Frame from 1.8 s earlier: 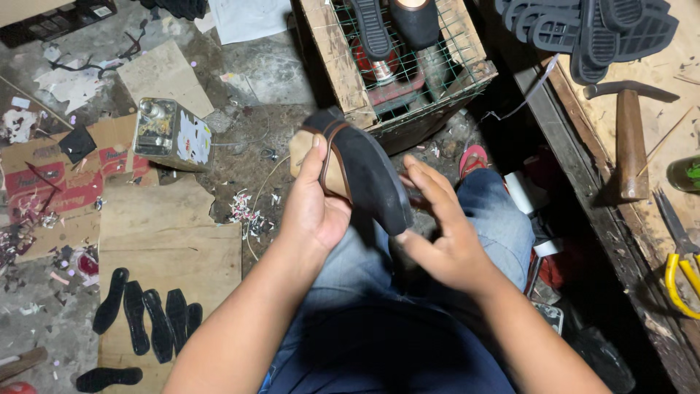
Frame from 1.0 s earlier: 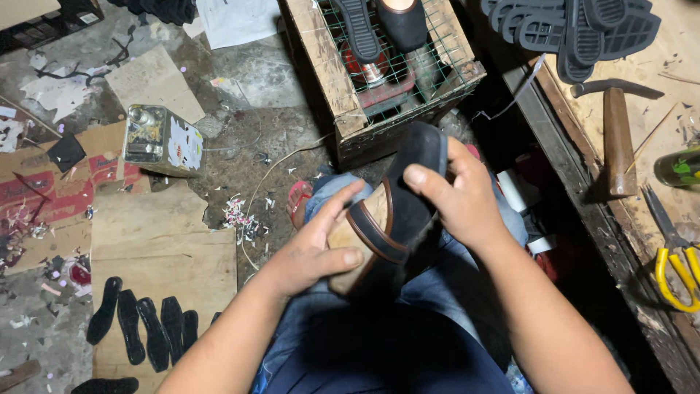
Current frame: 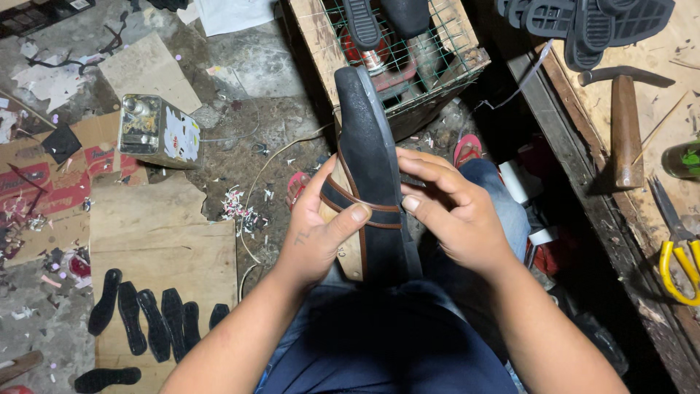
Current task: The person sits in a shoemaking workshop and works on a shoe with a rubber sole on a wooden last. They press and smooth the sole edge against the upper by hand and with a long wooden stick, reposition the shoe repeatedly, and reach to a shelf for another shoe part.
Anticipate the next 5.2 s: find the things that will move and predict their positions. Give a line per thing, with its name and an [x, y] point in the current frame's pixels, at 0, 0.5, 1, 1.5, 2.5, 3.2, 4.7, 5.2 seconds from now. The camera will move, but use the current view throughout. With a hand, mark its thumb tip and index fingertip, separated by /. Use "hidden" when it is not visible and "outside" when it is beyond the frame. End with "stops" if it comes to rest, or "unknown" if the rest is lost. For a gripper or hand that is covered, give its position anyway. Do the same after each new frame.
black brown-trimmed shoe on wooden last: [372, 184] [380, 188] [391, 112] outside outside hidden hidden hidden
left hand: [364, 209]/[357, 151] [371, 215]/[356, 160] [398, 138]/[376, 87] [397, 131]/[387, 96] [359, 169]/[359, 163] [361, 169]/[361, 161] [382, 159]/[382, 151] [434, 127]/[433, 87]
right hand: [410, 203]/[398, 166] [416, 214]/[411, 170] [396, 243]/[496, 129] [611, 61]/[600, 4] outside outside unknown

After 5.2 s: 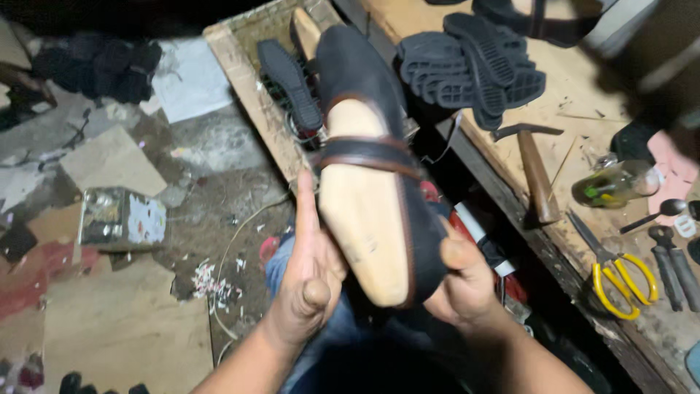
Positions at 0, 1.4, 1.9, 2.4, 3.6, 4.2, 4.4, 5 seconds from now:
black brown-trimmed shoe on wooden last: [372, 170] [303, 259] [298, 251] [306, 239] [366, 264] [332, 266] [320, 257] [333, 248]
left hand: [313, 272]/[319, 196] [266, 257]/[289, 234] [262, 257]/[292, 228] [310, 269]/[336, 247] [340, 246]/[362, 212] [326, 260]/[307, 221] [354, 296]/[301, 221] [356, 271]/[330, 214]
right hand: [452, 235]/[398, 190] [368, 244]/[362, 256] [365, 255]/[356, 261] [348, 277]/[376, 212] [370, 305]/[369, 221] [336, 317]/[356, 231] [345, 278]/[351, 234] [366, 229]/[354, 220]

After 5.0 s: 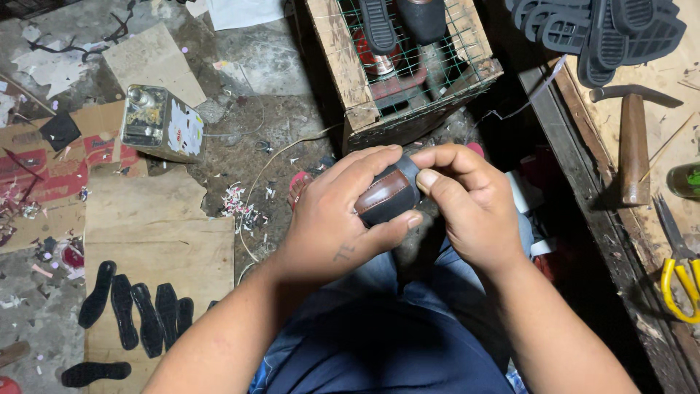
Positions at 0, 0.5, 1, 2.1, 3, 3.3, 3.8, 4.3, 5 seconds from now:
black brown-trimmed shoe on wooden last: [387, 193] [351, 163] [369, 166] [378, 168] [380, 165] [388, 168] [388, 170] [423, 166] [413, 159]
left hand: [415, 224]/[393, 152] [321, 106]/[321, 74] [313, 95]/[329, 81] [295, 119]/[324, 125] [300, 123]/[329, 128] [326, 130]/[355, 142] [323, 133]/[350, 144] [411, 146]/[423, 141] [412, 135]/[412, 132]
right hand: [428, 179]/[414, 165] [421, 210]/[407, 155] [437, 231]/[419, 169] [441, 217]/[449, 155] [435, 212]/[440, 155] [433, 211]/[444, 151] [429, 209]/[445, 150] [445, 185]/[442, 136] [431, 161]/[425, 113]

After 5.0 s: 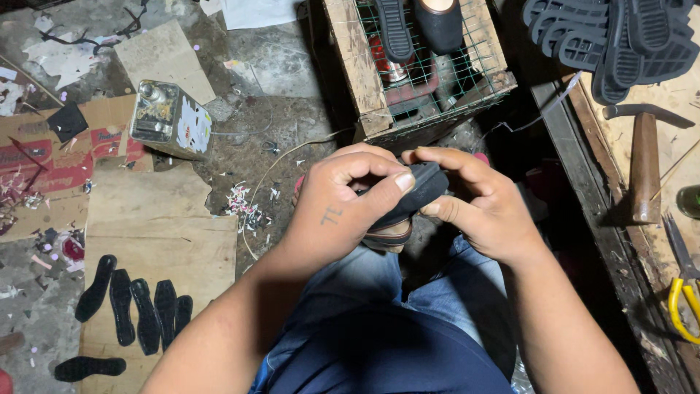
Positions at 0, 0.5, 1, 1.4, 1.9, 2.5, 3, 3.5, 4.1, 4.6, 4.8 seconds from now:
black brown-trimmed shoe on wooden last: [405, 206] [407, 208] [414, 239] [405, 244] [405, 244] [413, 245] [422, 245] [441, 263] [429, 253] [389, 212] [376, 201]
long thin wooden stick: [678, 163] [678, 163] [678, 163] [678, 163] [678, 163] hidden hidden [670, 167] outside outside outside
left hand: [404, 183]/[405, 178] [405, 180]/[402, 180] [412, 182]/[409, 188] [403, 197]/[399, 200] [405, 199]/[401, 203] [422, 209]/[410, 191] [431, 194]/[441, 184] [454, 220]/[460, 204] [440, 211]/[447, 196] [386, 177]/[396, 172] [373, 172]/[385, 168]
right hand: [425, 208]/[420, 155] [425, 210]/[424, 160] [441, 196]/[425, 155] [431, 201]/[407, 171] [431, 201]/[407, 173] [437, 207]/[418, 178] [572, 265]/[574, 256] [634, 184]/[652, 188] [634, 230]/[651, 220] outside outside

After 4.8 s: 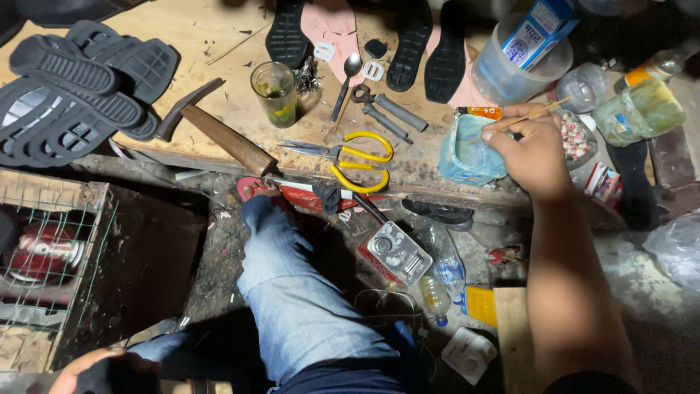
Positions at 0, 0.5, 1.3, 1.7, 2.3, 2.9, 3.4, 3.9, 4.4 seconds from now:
black brown-trimmed shoe on wooden last: [153, 379] [161, 387] outside outside outside outside outside outside outside
long thin wooden stick: [525, 116] [527, 114] [296, 202] outside outside outside outside outside outside
left hand: [95, 382]/[123, 344] [93, 392]/[124, 354] outside/[103, 372] outside/[91, 366] outside outside outside stops
right hand: [489, 137]/[490, 128] [492, 139]/[492, 131] [298, 226]/[294, 204] [34, 380]/[18, 364] outside outside outside outside outside

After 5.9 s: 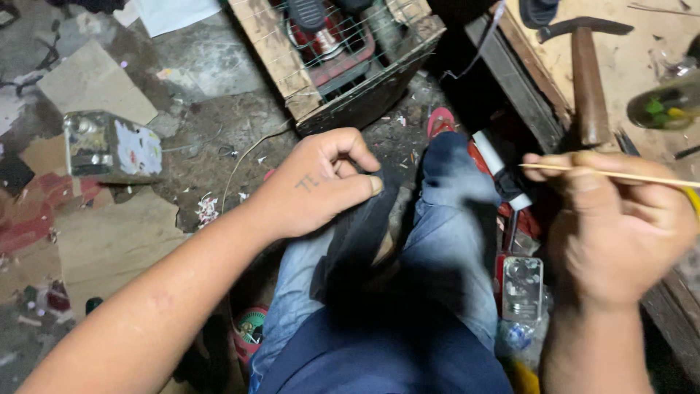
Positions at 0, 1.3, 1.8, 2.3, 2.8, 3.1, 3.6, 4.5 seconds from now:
black brown-trimmed shoe on wooden last: [361, 235] [355, 225] [380, 232] [394, 231] [372, 222] [371, 224] stops
long thin wooden stick: [629, 176] outside outside [687, 134] [559, 67] [559, 66] [559, 68] [568, 73]
left hand: [374, 187]/[369, 177] [326, 165]/[336, 158] [357, 172]/[367, 163] [415, 178]/[407, 164] [391, 169]/[386, 155] [392, 170]/[387, 155] [392, 171]/[384, 158] [388, 171]/[381, 158]
right hand: [585, 181]/[589, 178] outside outside [585, 175]/[570, 178] [443, 146]/[432, 149] [437, 151]/[423, 151] [431, 155]/[417, 151] [432, 158]/[416, 149]

